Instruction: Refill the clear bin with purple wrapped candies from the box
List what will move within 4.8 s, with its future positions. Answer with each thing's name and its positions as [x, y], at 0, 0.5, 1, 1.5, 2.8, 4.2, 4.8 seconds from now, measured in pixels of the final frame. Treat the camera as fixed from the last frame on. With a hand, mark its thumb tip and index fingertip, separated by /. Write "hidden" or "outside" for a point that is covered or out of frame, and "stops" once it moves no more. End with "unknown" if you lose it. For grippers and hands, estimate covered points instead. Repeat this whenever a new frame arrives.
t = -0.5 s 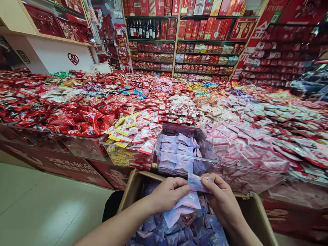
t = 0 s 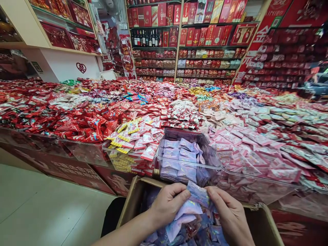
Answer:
handful of purple wrapped candies: [183, 215] [181, 210] [185, 225] [192, 239] hidden [184, 208] [182, 213]
purple wrapped candy: [199, 194] [194, 188] [196, 194] [196, 199] [171, 145] hidden hidden
left hand: [190, 191]/[194, 198] [189, 189]/[195, 197] [196, 202]/[200, 203] [205, 225]/[206, 217] [200, 232]/[206, 231] [194, 211]/[186, 182] [193, 198]/[191, 197]
right hand: [208, 191]/[201, 189] [203, 206]/[199, 196] [202, 198]/[203, 196] [199, 200]/[197, 199] [175, 146]/[176, 145] [195, 202]/[194, 206] [199, 198]/[197, 198]

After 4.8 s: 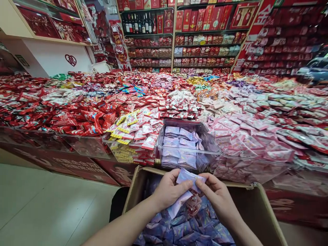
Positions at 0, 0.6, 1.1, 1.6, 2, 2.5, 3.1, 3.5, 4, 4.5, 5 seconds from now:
handful of purple wrapped candies: [182, 195] [195, 195] [200, 191] [198, 190] [203, 189] [202, 188] [200, 190] [199, 191] [198, 196] [193, 194] [193, 194]
left hand: [192, 181]/[190, 181] [203, 205]/[203, 204] [201, 196]/[199, 207] [195, 199]/[189, 207] [196, 202]/[185, 207] [194, 203]/[183, 206] [196, 203]/[185, 207] [195, 203]/[187, 208] [196, 201]/[188, 210] [195, 194]/[189, 204] [194, 196]/[187, 205]
right hand: [198, 181]/[196, 181] [202, 190]/[200, 188] [198, 151]/[194, 149] [169, 145]/[172, 142] [170, 139]/[171, 138] [172, 142]/[170, 139] [170, 139]/[169, 139] [168, 147]/[170, 148] [167, 152]/[171, 152] [174, 139]/[172, 138] [172, 158]/[174, 154]

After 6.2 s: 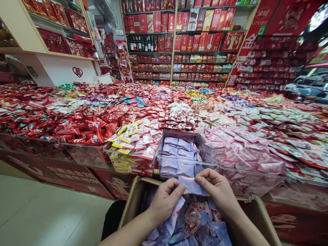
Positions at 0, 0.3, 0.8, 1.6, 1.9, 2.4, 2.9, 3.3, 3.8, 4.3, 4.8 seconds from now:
handful of purple wrapped candies: [175, 212] [174, 212] [180, 215] [190, 226] [189, 226] [190, 228] [186, 216] [183, 206] [179, 194] [185, 186] [198, 132]
purple wrapped candy: [193, 186] [191, 185] [181, 142] [170, 153] hidden hidden hidden hidden hidden hidden hidden
left hand: [185, 189]/[186, 192] [186, 186]/[184, 189] [185, 189]/[190, 198] [194, 214]/[197, 220] [195, 216]/[197, 220] [195, 218]/[197, 222] [195, 221]/[197, 223] [193, 216]/[196, 218] [177, 172]/[178, 174] [187, 179]/[184, 171] [187, 145]/[188, 145]
right hand: [196, 178]/[198, 181] [197, 176]/[197, 180] [187, 144]/[185, 143] [172, 159]/[172, 158] [171, 171]/[173, 167] [174, 155]/[174, 152] [173, 158]/[174, 158] [172, 155]/[172, 155] [178, 206]/[180, 193] [194, 191]/[192, 192] [205, 136]/[206, 137]

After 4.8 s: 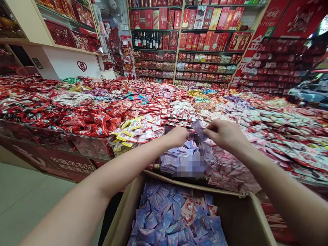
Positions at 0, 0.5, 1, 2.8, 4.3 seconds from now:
purple wrapped candy: hidden hidden hidden [181, 208] [187, 187]
purple wrapped candy: hidden hidden hidden [184, 201] [171, 189]
left hand: [188, 141]/[188, 142] [189, 139]/[188, 137] [186, 141]/[184, 139] [180, 223]/[185, 195] [184, 190]/[181, 193]
right hand: [205, 132]/[206, 134] [192, 133]/[192, 135] [191, 134]/[191, 135] [187, 214]/[188, 213] [188, 191]/[188, 185]

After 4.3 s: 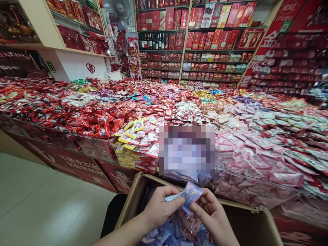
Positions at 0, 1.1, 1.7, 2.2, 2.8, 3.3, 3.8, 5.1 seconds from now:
purple wrapped candy: [191, 196] [198, 148] [199, 150] [200, 150] [200, 148] [200, 148] [200, 148] hidden
purple wrapped candy: [174, 197] [177, 209] [176, 203] [175, 193] [184, 196] [189, 205] [186, 198] [172, 143]
left hand: [188, 200]/[184, 203] [185, 209]/[185, 206] [178, 211]/[183, 198] [179, 199]/[177, 185] [188, 200]/[183, 186] [190, 206]/[190, 205] [186, 200]/[183, 197] [181, 213]/[186, 212]
right hand: [193, 202]/[193, 195] [200, 144]/[197, 142] [198, 148]/[197, 142] [182, 146]/[185, 145] [192, 198]/[191, 200] [193, 208]/[197, 212] [190, 206]/[191, 196] [176, 150]/[173, 146]

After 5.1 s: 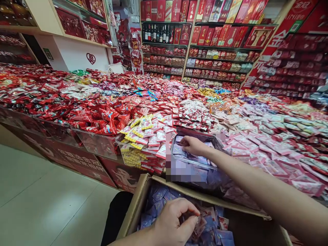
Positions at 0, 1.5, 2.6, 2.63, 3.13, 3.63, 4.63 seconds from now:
left hand: [195, 219]/[200, 218] [188, 194]/[186, 197] [202, 158]/[191, 163] [201, 158]/[191, 163] [189, 153]/[192, 157] [187, 152]/[187, 147] [185, 153]/[187, 149]
right hand: [183, 150]/[180, 145] [210, 198]/[203, 198] [191, 147]/[189, 146] [191, 147]/[189, 146] [192, 148]/[188, 145] [192, 149]/[190, 147] unknown

